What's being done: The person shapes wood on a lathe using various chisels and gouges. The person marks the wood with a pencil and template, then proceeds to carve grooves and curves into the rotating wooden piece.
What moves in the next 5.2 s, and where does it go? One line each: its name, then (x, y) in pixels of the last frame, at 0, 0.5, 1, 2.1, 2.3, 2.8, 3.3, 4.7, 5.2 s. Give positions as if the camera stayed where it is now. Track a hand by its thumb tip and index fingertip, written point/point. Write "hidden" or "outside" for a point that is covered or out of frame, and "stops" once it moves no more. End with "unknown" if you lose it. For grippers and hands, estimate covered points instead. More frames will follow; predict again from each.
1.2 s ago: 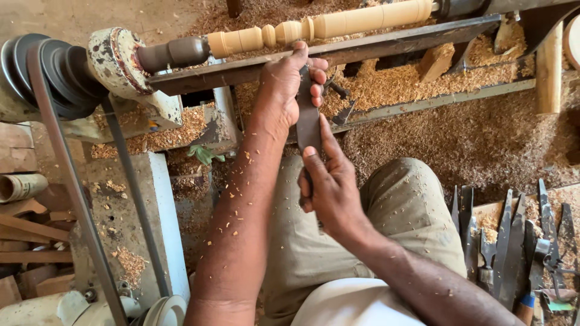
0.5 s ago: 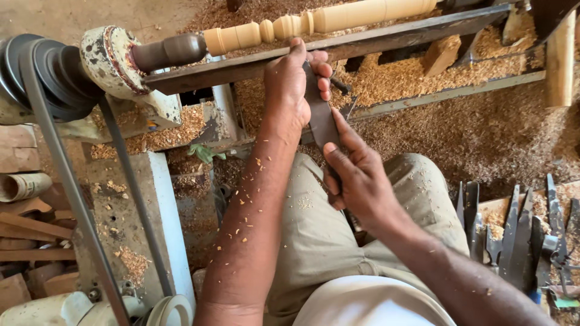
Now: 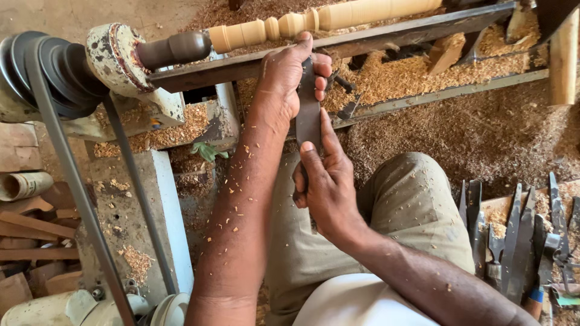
flat dark steel chisel: (309, 129) (341, 120) (314, 118) (321, 118) (323, 118) (322, 118) (319, 116) (313, 117) (338, 103)
left hand: (308, 33)/(324, 54) (306, 35)/(328, 50) (308, 26)/(325, 46) (309, 31)/(324, 45) (308, 31)/(323, 45) (306, 31)/(322, 46) (305, 31)/(320, 45) (296, 27)/(314, 45) (290, 33)/(309, 42)
right hand: (305, 145)/(322, 110) (346, 133)/(342, 95) (310, 137)/(325, 98) (320, 133)/(331, 97) (320, 131)/(331, 97) (318, 131)/(328, 97) (314, 130)/(324, 94) (306, 132)/(315, 93) (342, 111)/(332, 81)

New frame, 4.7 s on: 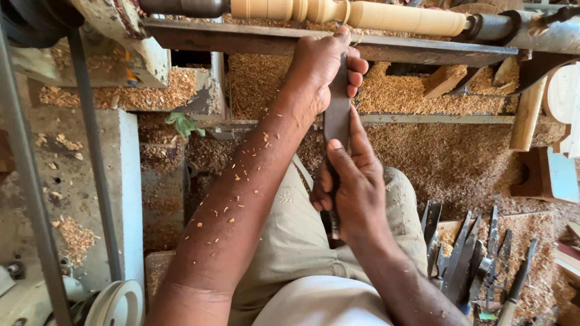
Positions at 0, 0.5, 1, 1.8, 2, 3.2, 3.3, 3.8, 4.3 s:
flat dark steel chisel: (337, 127) (366, 121) (360, 122) (390, 103) (376, 107) (385, 136) (391, 162) (435, 254) (454, 277)
left hand: (345, 26)/(356, 51) (338, 30)/(353, 47) (340, 30)/(354, 52) (329, 28)/(351, 43) (333, 28)/(349, 47) (351, 53)/(355, 76) (348, 49)/(340, 67) (351, 40)/(349, 42) unknown
right hand: (333, 144)/(349, 105) (374, 134)/(368, 97) (366, 140)/(367, 104) (408, 117)/(385, 82) (394, 125)/(381, 94) (399, 163)/(393, 124) (400, 188)/(401, 149) (426, 281)/(439, 248) (441, 295)/(437, 290)

